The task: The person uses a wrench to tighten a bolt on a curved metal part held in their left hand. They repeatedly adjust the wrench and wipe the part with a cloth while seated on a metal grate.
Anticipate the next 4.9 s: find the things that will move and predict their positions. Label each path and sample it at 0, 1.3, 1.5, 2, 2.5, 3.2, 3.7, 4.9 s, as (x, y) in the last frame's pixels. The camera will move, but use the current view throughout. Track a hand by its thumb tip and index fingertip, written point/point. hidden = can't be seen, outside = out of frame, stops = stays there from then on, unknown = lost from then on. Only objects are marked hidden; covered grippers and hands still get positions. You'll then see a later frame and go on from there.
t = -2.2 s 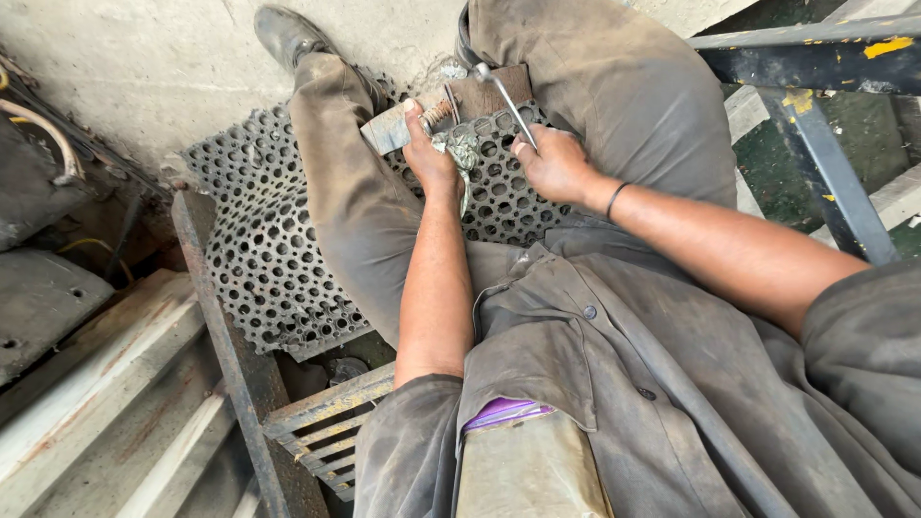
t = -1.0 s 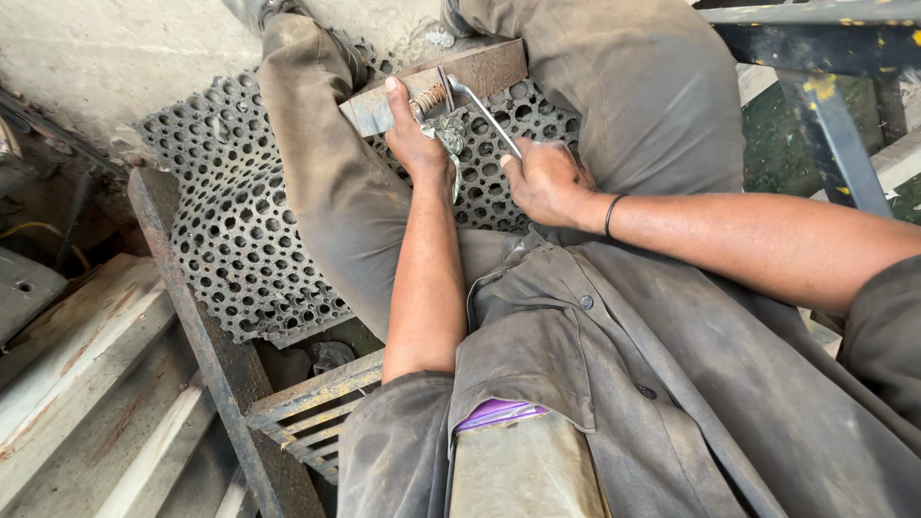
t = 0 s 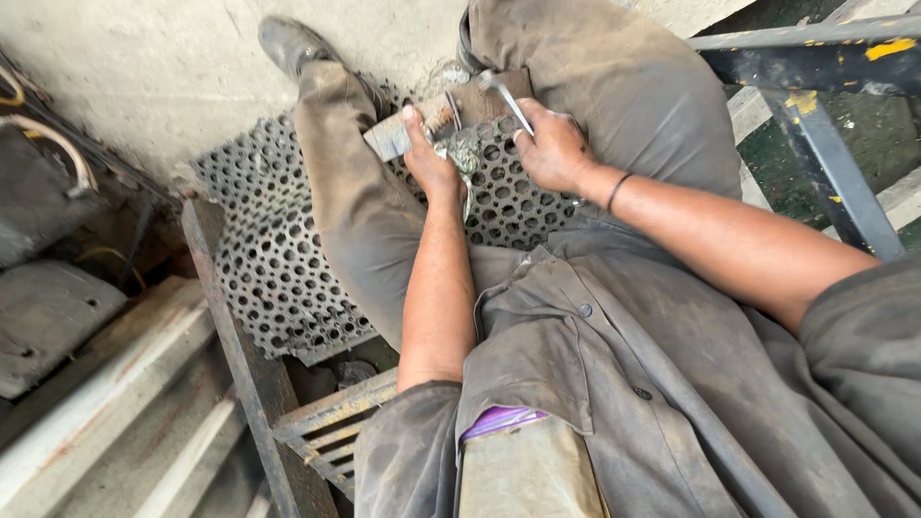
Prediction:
silver ring wrench: (514, 108) (504, 153) (488, 168) (510, 115) (517, 117) (514, 131) (488, 154) (512, 101)
curved rusty metal band with spring bolt: (450, 109) (455, 122) (453, 123) (446, 104) (450, 99) (453, 100) (446, 116) (445, 90)
pale green cloth rag: (460, 155) (461, 169) (454, 180) (459, 150) (465, 148) (466, 151) (447, 162) (461, 143)
left hand: (408, 113)/(440, 110) (408, 123)/(436, 119) (405, 134)/(430, 131) (401, 106)/(434, 104) (407, 101)/(438, 98) (413, 104)/(448, 105) (394, 117)/(421, 114) (401, 93)/(438, 93)
right hand: (523, 134)/(513, 113) (514, 186)/(522, 187) (486, 187)/(490, 185) (515, 150)/(511, 119) (524, 138)/(501, 120) (524, 159)/(537, 163) (496, 185)/(505, 179) (521, 130)/(539, 137)

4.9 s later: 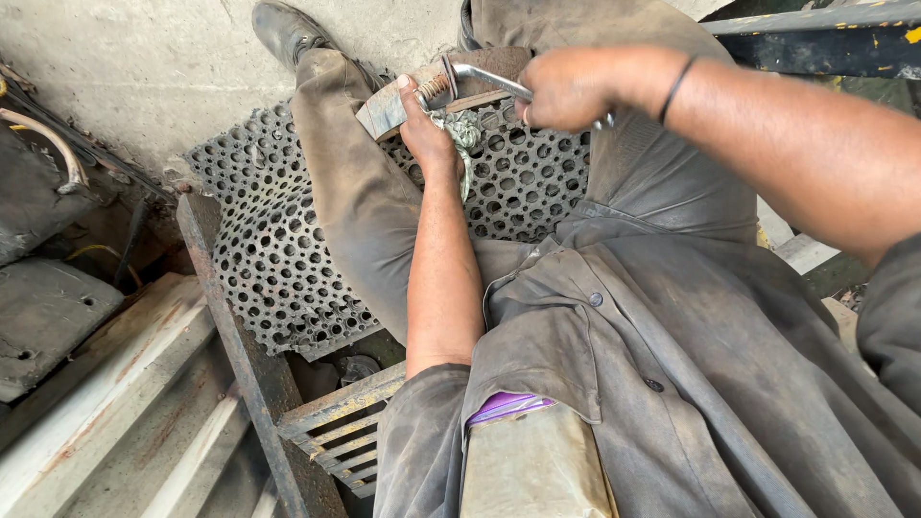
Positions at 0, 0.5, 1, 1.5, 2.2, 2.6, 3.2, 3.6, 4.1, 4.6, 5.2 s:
silver ring wrench: (515, 89) (523, 110) (504, 143) (485, 126) (501, 103) (504, 102) (491, 109) (490, 104) (493, 112) (496, 90) (483, 41)
curved rusty metal band with spring bolt: (445, 78) (453, 86) (446, 106) (437, 90) (441, 72) (438, 70) (429, 69) (429, 71) (443, 70) (444, 74) (442, 43)
pale green cloth rag: (462, 132) (467, 145) (450, 158) (444, 143) (458, 139) (459, 146) (443, 143) (452, 138) (462, 133) (475, 132) (451, 70)
left hand: (400, 82)/(437, 81) (411, 90)/(439, 89) (398, 102)/(426, 101) (387, 90)/(418, 84) (394, 92)/(402, 84) (391, 86)/(399, 92) (374, 93)/(382, 90) (390, 88)/(410, 75) (409, 86)/(443, 81) (421, 69)/(448, 73) (464, 71)/(434, 62)
right hand: (525, 119)/(543, 126) (535, 146)/(553, 149) (516, 175)/(521, 171) (497, 166)/(497, 160) (518, 144)/(510, 130) (521, 142)/(513, 124) (506, 150)/(500, 136) (505, 135)/(510, 145) (512, 153)/(506, 139) (505, 131)/(504, 127) (497, 80)/(498, 42)

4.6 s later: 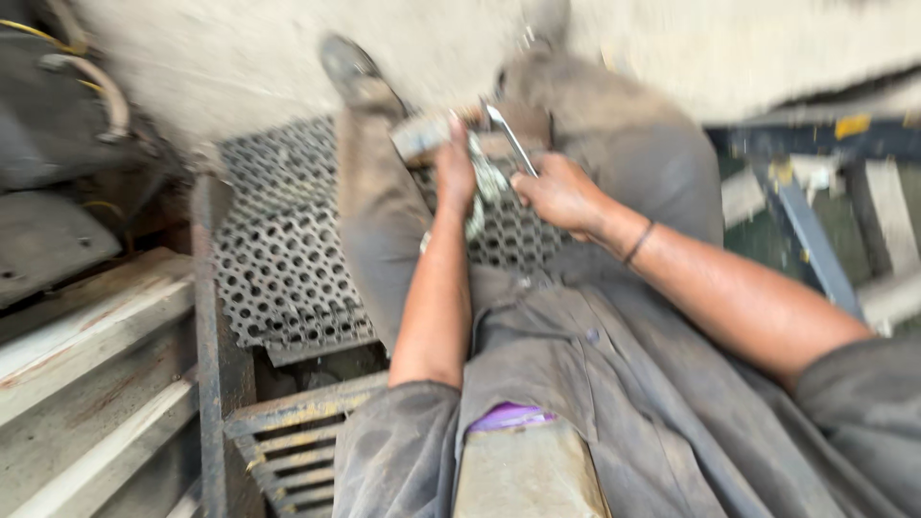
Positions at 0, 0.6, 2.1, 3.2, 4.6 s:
silver ring wrench: (515, 144) (511, 106) (493, 95) (493, 104) (542, 151)
curved rusty metal band with spring bolt: (472, 125) (475, 101) (463, 85) (483, 95) (479, 114)
pale green cloth rag: (488, 180) (478, 124) outside (436, 138) (489, 167)
left hand: (453, 116)/(475, 127) (489, 127)/(465, 116) outside (396, 139)/(398, 140) (456, 100)/(473, 126)
right hand: (516, 179)/(515, 177) (517, 140)/(522, 110) (502, 128)/(495, 106) (506, 143)/(495, 114) (511, 138)/(509, 102)

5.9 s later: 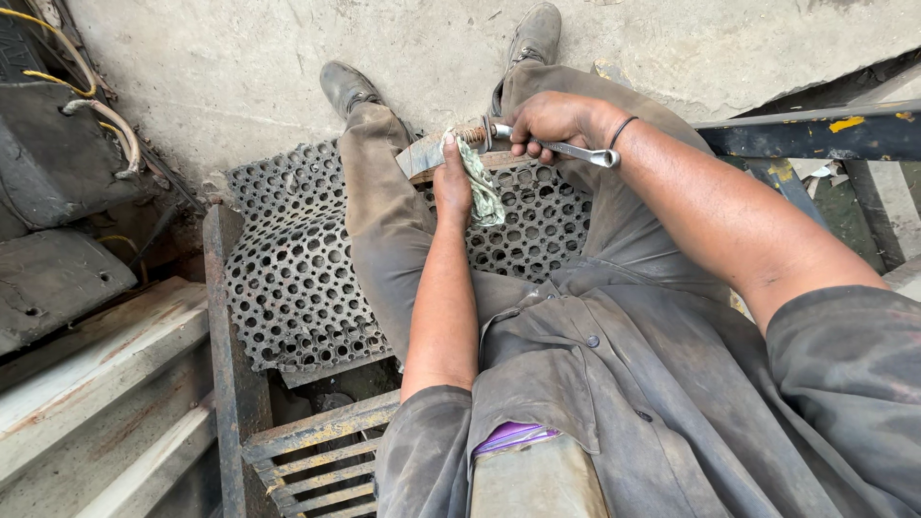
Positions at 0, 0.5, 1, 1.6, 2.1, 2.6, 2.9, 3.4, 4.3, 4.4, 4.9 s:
silver ring wrench: (555, 147) (555, 147) (546, 164) (540, 154) (522, 132) (512, 117) (509, 112) (504, 107) (502, 124) (505, 130) (517, 140)
curved rusty metal band with spring bolt: (475, 137) (474, 139) (483, 147) (480, 141) (474, 137) (464, 123) (467, 119) (464, 116) (458, 123) (461, 128) (471, 133)
pale green cloth rag: (484, 190) (485, 195) (494, 201) (498, 192) (496, 188) (481, 163) (477, 153) (485, 271) (464, 173) (468, 181) (474, 187)
left hand: (446, 134)/(478, 152) (446, 138)/(481, 158) (462, 144)/(487, 176) (490, 141)/(484, 143) (493, 130)/(482, 132) (491, 156)/(457, 147) (477, 182)/(445, 158) (491, 300)/(476, 288) (443, 135)/(447, 148) (441, 128)/(462, 144) (447, 130)/(470, 157)
right hand: (512, 135)/(500, 141) (511, 140)/(509, 152) (541, 184)/(540, 172) (546, 183)/(559, 189) (537, 141)/(532, 131) (524, 120)/(525, 105) (518, 113)/(519, 102) (511, 99)/(511, 90) (513, 134)/(515, 128) (515, 138)/(517, 132) (523, 155)/(518, 168)

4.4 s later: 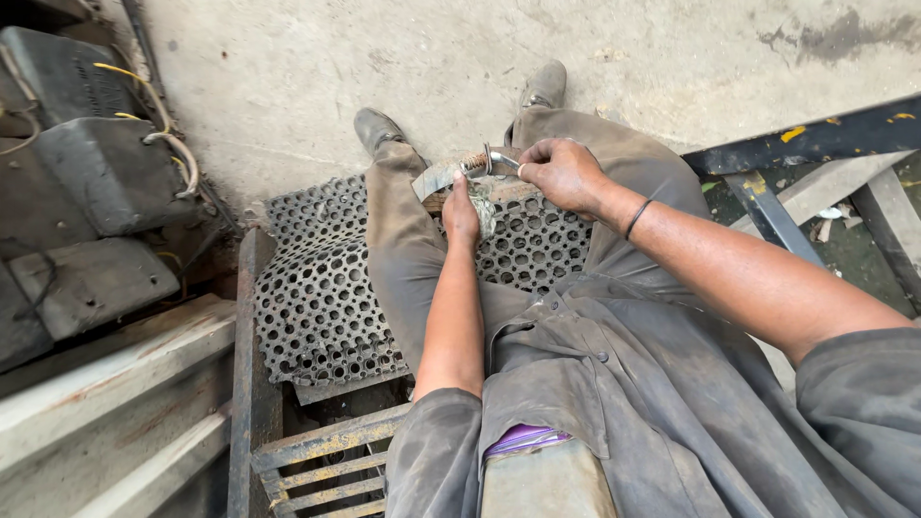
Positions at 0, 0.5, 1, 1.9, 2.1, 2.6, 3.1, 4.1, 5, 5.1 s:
silver ring wrench: (514, 164) (525, 173) (530, 193) (497, 237) (486, 240) (497, 218) (511, 213) (532, 211) (519, 190) (517, 185)
curved rusty metal band with spring bolt: (476, 165) (485, 170) (488, 181) (477, 191) (477, 194) (480, 171) (484, 171) (485, 172) (486, 166) (485, 162)
pale green cloth rag: (482, 213) (487, 219) (490, 229) (470, 235) (465, 234) (474, 221) (483, 223) (489, 225) (489, 219) (486, 214)
left hand: (458, 164)/(477, 180) (464, 166)/(485, 192) (469, 185)/(481, 212) (452, 197)/(455, 226) (450, 198)/(456, 222) (448, 175)/(469, 187) (456, 173)/(476, 192) (464, 176)/(481, 200) (461, 174)/(477, 188) (459, 170)/(475, 181)
right hand: (523, 171)/(525, 167) (530, 186)/(525, 198) (534, 212)/(544, 232) (492, 274)/(496, 269) (477, 275)/(486, 262) (495, 221)/(502, 177) (505, 203)/(505, 164) (514, 192)/(506, 153) (514, 221)/(515, 230) (507, 208)/(509, 222)

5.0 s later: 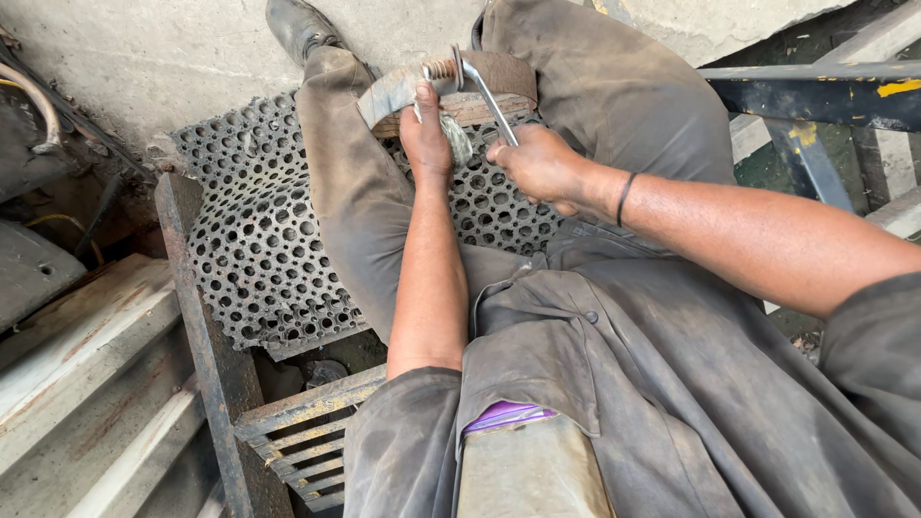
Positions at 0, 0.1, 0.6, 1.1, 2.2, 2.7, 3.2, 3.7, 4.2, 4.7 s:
silver ring wrench: (495, 111) (493, 107) (465, 108) (500, 99) (488, 96) (470, 110) (486, 90) (484, 88) (474, 114) (507, 100)
curved rusty metal band with spring bolt: (448, 70) (447, 65) (445, 60) (442, 55) (447, 52) (446, 61) (446, 45) (446, 45) (452, 63) (448, 50)
pale green cloth rag: (456, 140) (453, 134) (447, 115) (445, 121) (452, 123) stops
left hand: (419, 86)/(438, 98) (415, 81)/(435, 89) (415, 73)/(431, 102) (406, 59)/(429, 95) (419, 57)/(438, 99) (418, 68)/(435, 92) (412, 52)/(435, 95) (418, 52)/(437, 97) (421, 63)/(436, 97) (416, 56)/(436, 86)
right hand: (491, 151)/(491, 162) (482, 138)/(485, 153) (457, 146)/(463, 141) (483, 134)/(482, 139) (485, 130)/(485, 136) (463, 151)/(467, 147) (484, 128)/(490, 135) (475, 117)/(487, 127) (463, 156)/(475, 151) (501, 137)/(501, 137)

